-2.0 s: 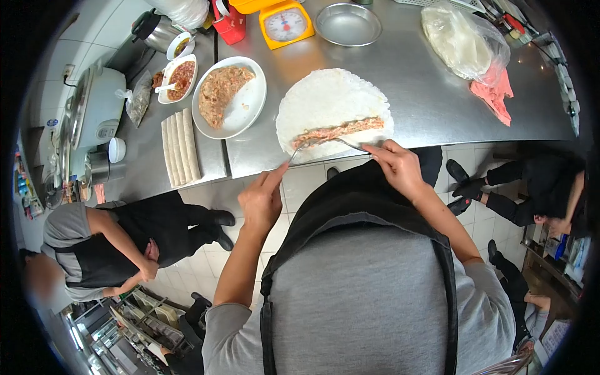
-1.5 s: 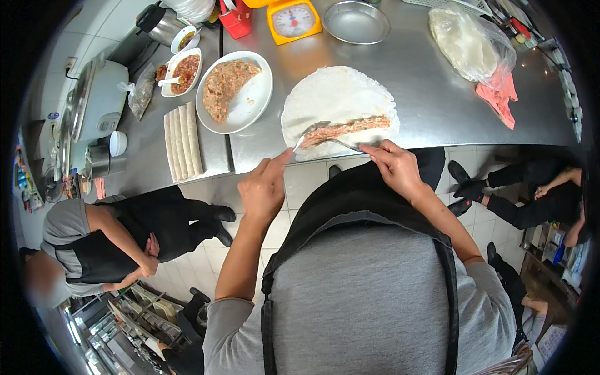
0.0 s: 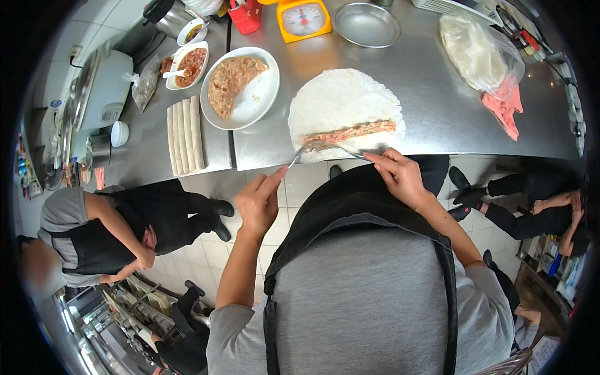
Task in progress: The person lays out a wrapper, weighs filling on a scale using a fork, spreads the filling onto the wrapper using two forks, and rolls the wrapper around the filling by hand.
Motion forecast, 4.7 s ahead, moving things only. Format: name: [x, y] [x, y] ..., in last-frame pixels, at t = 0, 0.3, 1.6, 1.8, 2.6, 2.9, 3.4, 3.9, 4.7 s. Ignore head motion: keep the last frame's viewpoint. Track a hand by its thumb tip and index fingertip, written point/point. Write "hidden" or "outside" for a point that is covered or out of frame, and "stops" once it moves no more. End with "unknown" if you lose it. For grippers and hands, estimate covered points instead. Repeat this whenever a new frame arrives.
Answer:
metal spoon: [295, 158] [288, 157] [315, 150] [309, 154] [335, 147] [331, 150] [347, 147] [367, 141] [359, 135]
metal fork: [351, 153] [347, 155] [379, 145] [382, 145] [398, 145] [397, 147] [384, 146] [410, 143] [405, 144]
left hand: [275, 184]/[286, 167] [269, 183]/[278, 166] [296, 169]/[307, 154] [290, 174]/[302, 158] [315, 170]/[328, 153] [313, 173]/[324, 156] [326, 166]/[340, 150] [342, 160]/[358, 145] [336, 159]/[352, 140]
right hand: [377, 166]/[365, 155] [374, 167]/[362, 156] [402, 161]/[392, 148] [405, 161]/[396, 148] [420, 163]/[413, 149] [420, 164]/[412, 151] [409, 162]/[400, 149] [431, 159]/[423, 146] [425, 160]/[418, 148]

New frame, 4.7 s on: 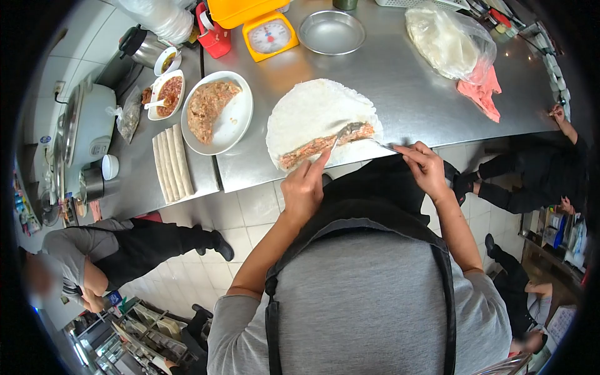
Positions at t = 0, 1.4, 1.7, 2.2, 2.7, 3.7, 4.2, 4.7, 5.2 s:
metal spoon: [335, 143] [299, 163] [287, 170] [271, 174] [221, 152] [213, 140] stops
metal fork: [382, 145] [351, 155] [338, 159] [326, 168] [301, 139] [248, 112] stops
round white wrapper: [323, 123] [323, 123] [323, 123] [323, 123] [323, 123] [318, 126] [312, 131] [311, 129] [312, 123]
strip of minced filling: [326, 143] [326, 145] [327, 145] [325, 148] [325, 148] [325, 148] [315, 155] hidden hidden
left hand: [316, 170]/[327, 150] [284, 185]/[291, 169] [274, 193]/[281, 177] [260, 199]/[262, 181] [218, 178]/[210, 162] [294, 181]/[297, 173] [283, 178]/[281, 174] [277, 162]/[275, 158] [275, 146]/[272, 142]
right hand: [405, 158]/[396, 147] [377, 164]/[365, 153] [366, 167]/[353, 158] [353, 173]/[341, 166] [322, 151]/[307, 134] [358, 162]/[360, 157] [354, 155]/[353, 152] [350, 134]/[352, 131] [347, 122]/[348, 117]

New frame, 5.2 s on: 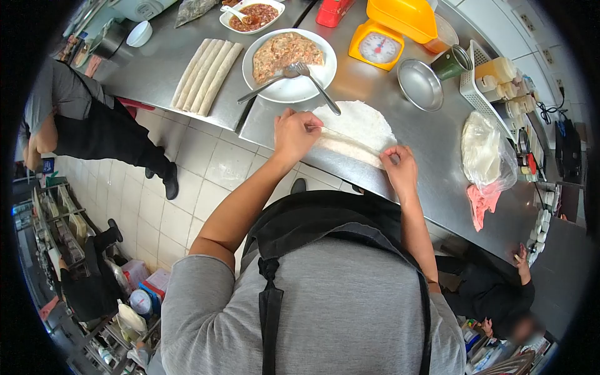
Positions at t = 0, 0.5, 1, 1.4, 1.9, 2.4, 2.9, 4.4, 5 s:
left hand: [317, 132]/[317, 127] [327, 155]/[337, 141] [331, 158]/[339, 144] [339, 160]/[345, 147] [350, 165]/[358, 154] [357, 166]/[364, 155] [363, 169]/[373, 159] [358, 168]/[366, 158] [315, 157]/[321, 146]
right hand: [383, 157]/[386, 153] [372, 144]/[349, 131] [371, 143]/[348, 129] [368, 140]/[348, 128] [369, 137]/[352, 123] [371, 136]/[354, 123] [389, 174]/[386, 158] [376, 175]/[377, 148] [341, 134]/[325, 128]

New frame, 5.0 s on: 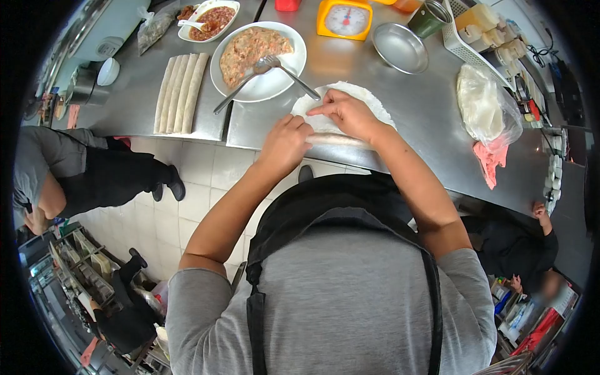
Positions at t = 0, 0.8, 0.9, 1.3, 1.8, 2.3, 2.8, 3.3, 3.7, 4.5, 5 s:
left hand: [306, 147]/[309, 135] [324, 149]/[329, 136] [325, 148]/[330, 136] [333, 150]/[338, 138] [335, 151]/[339, 141] [341, 151]/[347, 141] [354, 153]/[359, 143] [313, 148]/[318, 137] [308, 150]/[311, 140] [309, 150]/[311, 139] [306, 138]/[307, 129]
right hand: [328, 118]/[309, 116] [328, 114]/[309, 114] [329, 113]/[308, 113] [329, 113]/[308, 113] [324, 111]/[308, 112] [317, 97]/[309, 109] [318, 92]/[310, 107] [353, 143]/[348, 118] [341, 140]/[328, 125] [356, 156]/[344, 130] [364, 137]/[362, 132]

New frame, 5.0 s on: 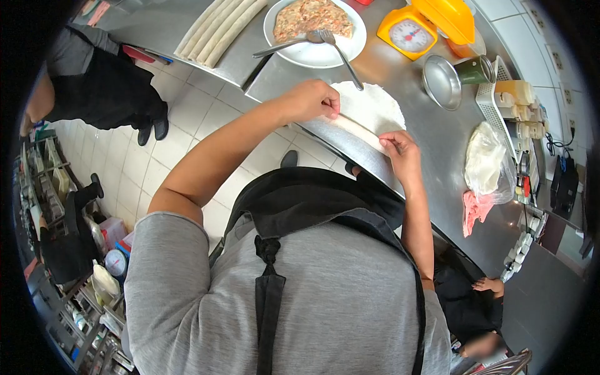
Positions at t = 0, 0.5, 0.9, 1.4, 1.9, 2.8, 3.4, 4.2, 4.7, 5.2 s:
left hand: [329, 121]/[333, 113] [337, 132]/[363, 119] [337, 136]/[364, 117] [335, 131]/[362, 102] [345, 129]/[373, 103] [349, 122]/[368, 101] [340, 150]/[355, 137] [350, 140]/[359, 129] [362, 147]/[370, 139] [323, 126]/[330, 116]
right hand: [380, 143]/[380, 138] [364, 149]/[366, 132] [362, 151]/[364, 135] [366, 147]/[366, 131] [368, 147]/[370, 132] [372, 141]/[378, 122] [367, 133]/[365, 120] [374, 113]/[362, 98] [376, 112]/[360, 100] [344, 100]/[332, 90]

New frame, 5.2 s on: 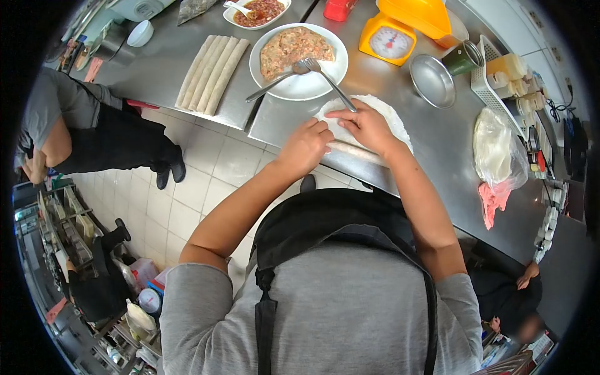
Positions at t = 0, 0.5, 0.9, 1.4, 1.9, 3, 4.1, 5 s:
round white wrapper: [354, 140] [358, 140] [357, 139] [361, 139] [360, 137] [360, 142] [363, 137] [380, 133]
left hand: [326, 153]/[330, 143] [340, 158]/[344, 147] [345, 160]/[350, 150] [349, 163]/[356, 152] [334, 154]/[339, 142] [341, 158]/[360, 137] [352, 154]/[378, 133] [358, 142]/[375, 113]
right hand: [340, 123]/[327, 116] [346, 122]/[329, 116] [349, 119]/[334, 115] [365, 120]/[357, 107] [377, 164]/[377, 144] [362, 165]/[360, 150] [375, 160]/[372, 145] [374, 154]/[373, 140]

